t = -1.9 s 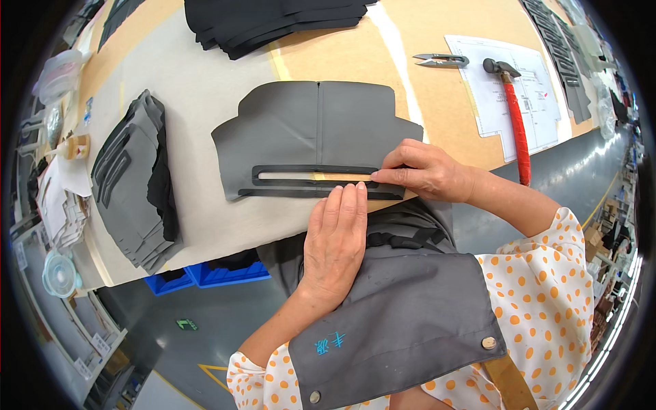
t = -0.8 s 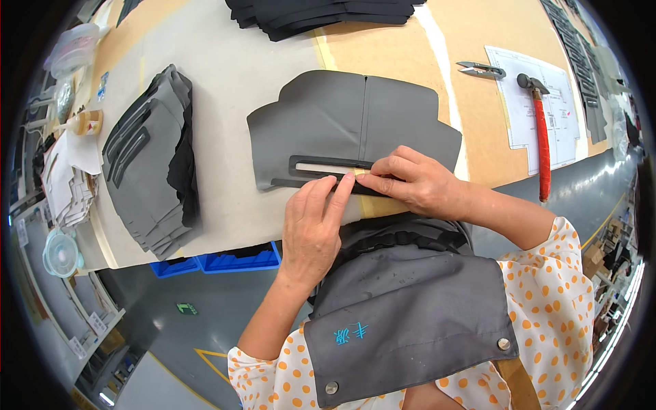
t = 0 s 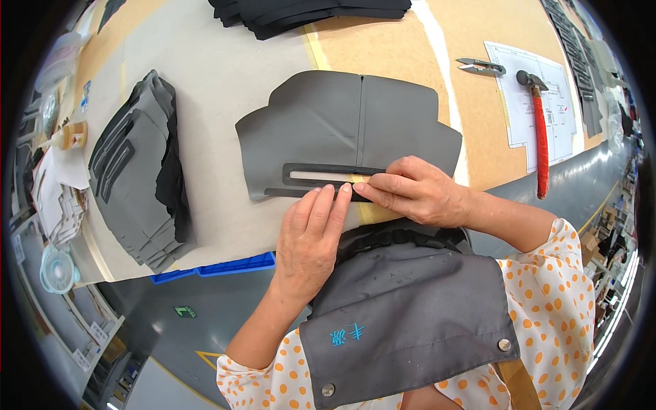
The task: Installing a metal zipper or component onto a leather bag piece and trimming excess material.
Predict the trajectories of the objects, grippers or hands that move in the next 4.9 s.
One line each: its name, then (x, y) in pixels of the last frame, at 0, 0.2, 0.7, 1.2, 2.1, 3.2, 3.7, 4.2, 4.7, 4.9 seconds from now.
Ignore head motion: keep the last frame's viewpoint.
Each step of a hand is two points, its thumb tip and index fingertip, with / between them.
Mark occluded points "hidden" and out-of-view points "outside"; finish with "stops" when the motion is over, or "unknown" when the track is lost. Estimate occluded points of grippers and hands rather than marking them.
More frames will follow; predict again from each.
grey leather panel with slot and black face: (351, 135) (351, 135) (350, 136) (350, 136) (349, 130) (347, 118) (356, 117) (348, 118) stops
red-handled hammer: (539, 123) (539, 123) (539, 123) (539, 123) (539, 123) (530, 110) (509, 130) (435, 152) (423, 174) (422, 169)
left hand: (328, 221)/(344, 188) (329, 221)/(343, 188) (318, 225)/(346, 187) (323, 221)/(340, 187) (303, 214)/(332, 179) (330, 212)/(358, 164) (313, 207)/(329, 174) (345, 190)/(361, 166) (348, 192)/(363, 166) (342, 200)/(361, 175)
right hand: (391, 202)/(363, 184) (390, 202)/(362, 184) (391, 198)/(360, 181) (388, 196)/(362, 183) (401, 186)/(385, 174) (524, 116)/(536, 105) (500, 148)/(509, 123) (445, 174)/(435, 132) (439, 187)/(421, 155) (440, 186)/(421, 153)

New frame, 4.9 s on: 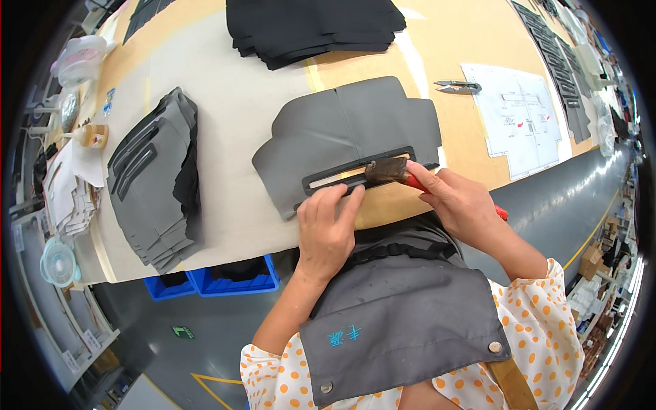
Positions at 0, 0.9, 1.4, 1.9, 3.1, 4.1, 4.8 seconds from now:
grey leather panel with slot and black face: (346, 138) (333, 139) (348, 132) (348, 133) (352, 136) (354, 127) (327, 58)
red-handled hammer: (408, 178) (406, 157) (403, 163) (455, 150) (519, 118) stops
left hand: (339, 212)/(356, 188) (297, 198)/(301, 187) (296, 197)/(302, 186) (291, 197)/(295, 185) (336, 204)/(349, 179) (291, 183)/(290, 159) (249, 62)/(247, 60)
right hand: (427, 196)/(407, 165) (416, 173)/(394, 140) (417, 176)/(399, 147) (452, 170)/(452, 135) (388, 188)/(371, 173) (429, 127)/(419, 118) (387, 18)/(375, 4)

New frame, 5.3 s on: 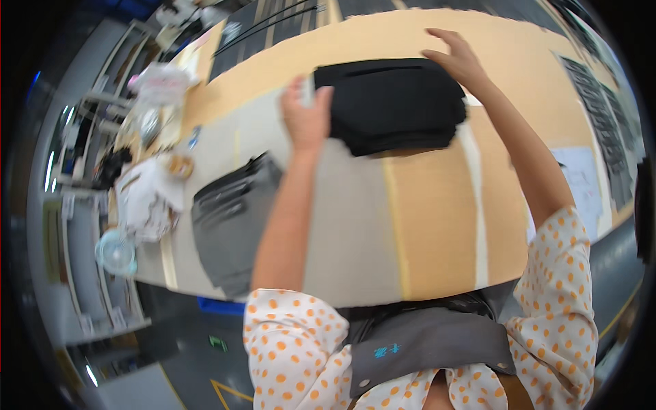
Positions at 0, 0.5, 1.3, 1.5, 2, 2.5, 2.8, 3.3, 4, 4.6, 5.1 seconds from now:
grey leather panel with taped slot: (232, 220) (240, 222) (420, 254) (415, 230) (412, 230) (420, 247) (415, 258) (411, 258) (403, 257) (400, 240) (394, 236)
metal thread snips: (515, 150) (515, 150) (515, 150) (515, 150) (509, 124) (430, 215) (425, 221) (421, 232) (414, 236) (420, 262) (414, 268)
left hand: (327, 88)/(313, 81) (368, 248)/(373, 240) (365, 245)/(365, 231) (383, 207)/(385, 204) (375, 229)/(378, 224) (392, 246)/(394, 241) (389, 256)/(396, 249) (386, 262)/(393, 256) (389, 279)/(400, 275) (383, 269)/(390, 258) (386, 270)/(392, 256)
right hand: (425, 48)/(426, 31) (265, 179)/(269, 170) (457, 153)/(453, 143) (516, 150)/(514, 140) (509, 130)/(505, 122) (422, 222)/(421, 223) (420, 229)/(422, 226) (422, 236)/(415, 230) (412, 242)/(416, 243) (426, 266)/(419, 249) (435, 272)/(414, 255)

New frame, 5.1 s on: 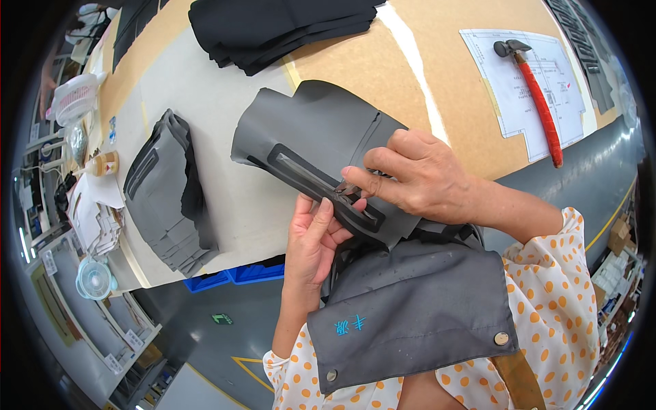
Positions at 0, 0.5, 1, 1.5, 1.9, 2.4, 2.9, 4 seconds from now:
grey leather panel with taped slot: (330, 154) (331, 153) (344, 168) (342, 170) (332, 170) (331, 162) (322, 163) (325, 143)
metal thread snips: (351, 189) (351, 190) (336, 137) (335, 139) (362, 186) (353, 199) (346, 153) (357, 133)
left hand: (324, 198)/(329, 178) (326, 199)/(329, 180) (314, 200)/(321, 185) (306, 209)/(309, 196) (308, 205)/(309, 191) (312, 208)/(313, 193) (317, 198)/(315, 177) (265, 186)/(279, 181)
right hand: (386, 187)/(348, 171) (377, 194)/(347, 175) (327, 148)/(333, 144) (329, 148)/(332, 145) (376, 197)/(366, 171) (377, 203)/(368, 186) (347, 167)/(346, 148) (337, 142)/(346, 142)

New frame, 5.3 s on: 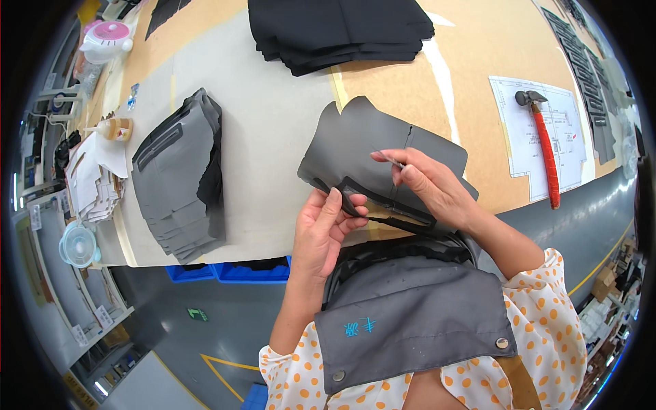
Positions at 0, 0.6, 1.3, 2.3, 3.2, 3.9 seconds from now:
grey leather panel with taped slot: (374, 167) (382, 159) (386, 161) (379, 162) (358, 151) (375, 157)
metal thread snips: (396, 162) (384, 197) (380, 194) (393, 174) (368, 149) (369, 196)
left hand: (331, 188)/(344, 189) (330, 187)/(344, 176) (337, 187)/(350, 177) (331, 189)/(343, 188) (319, 198)/(335, 193) (332, 202)/(347, 195)
right hand: (396, 169)/(384, 163) (389, 194)/(389, 200) (386, 191)/(388, 199) (392, 178)/(387, 178) (375, 152)/(368, 148) (383, 194)/(382, 201)

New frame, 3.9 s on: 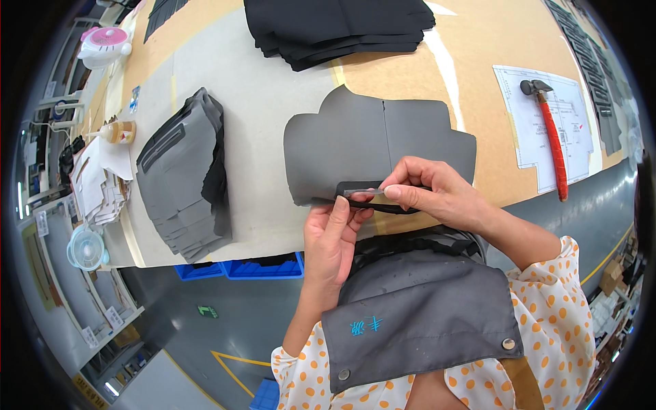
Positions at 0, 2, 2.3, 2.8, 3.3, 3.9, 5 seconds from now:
grey leather panel with taped slot: (379, 151) (392, 159) (377, 158) (398, 176) (393, 190) (404, 207) (406, 200)
metal thread snips: (374, 191) hidden (380, 200) (466, 184) (374, 133) (390, 152) (404, 165)
left hand: (337, 197)/(352, 189) (345, 204)/(349, 185) (326, 190)/(330, 178) (397, 116)/(387, 84) (329, 172)/(295, 137) (359, 196)/(356, 187) (372, 186)/(364, 171)

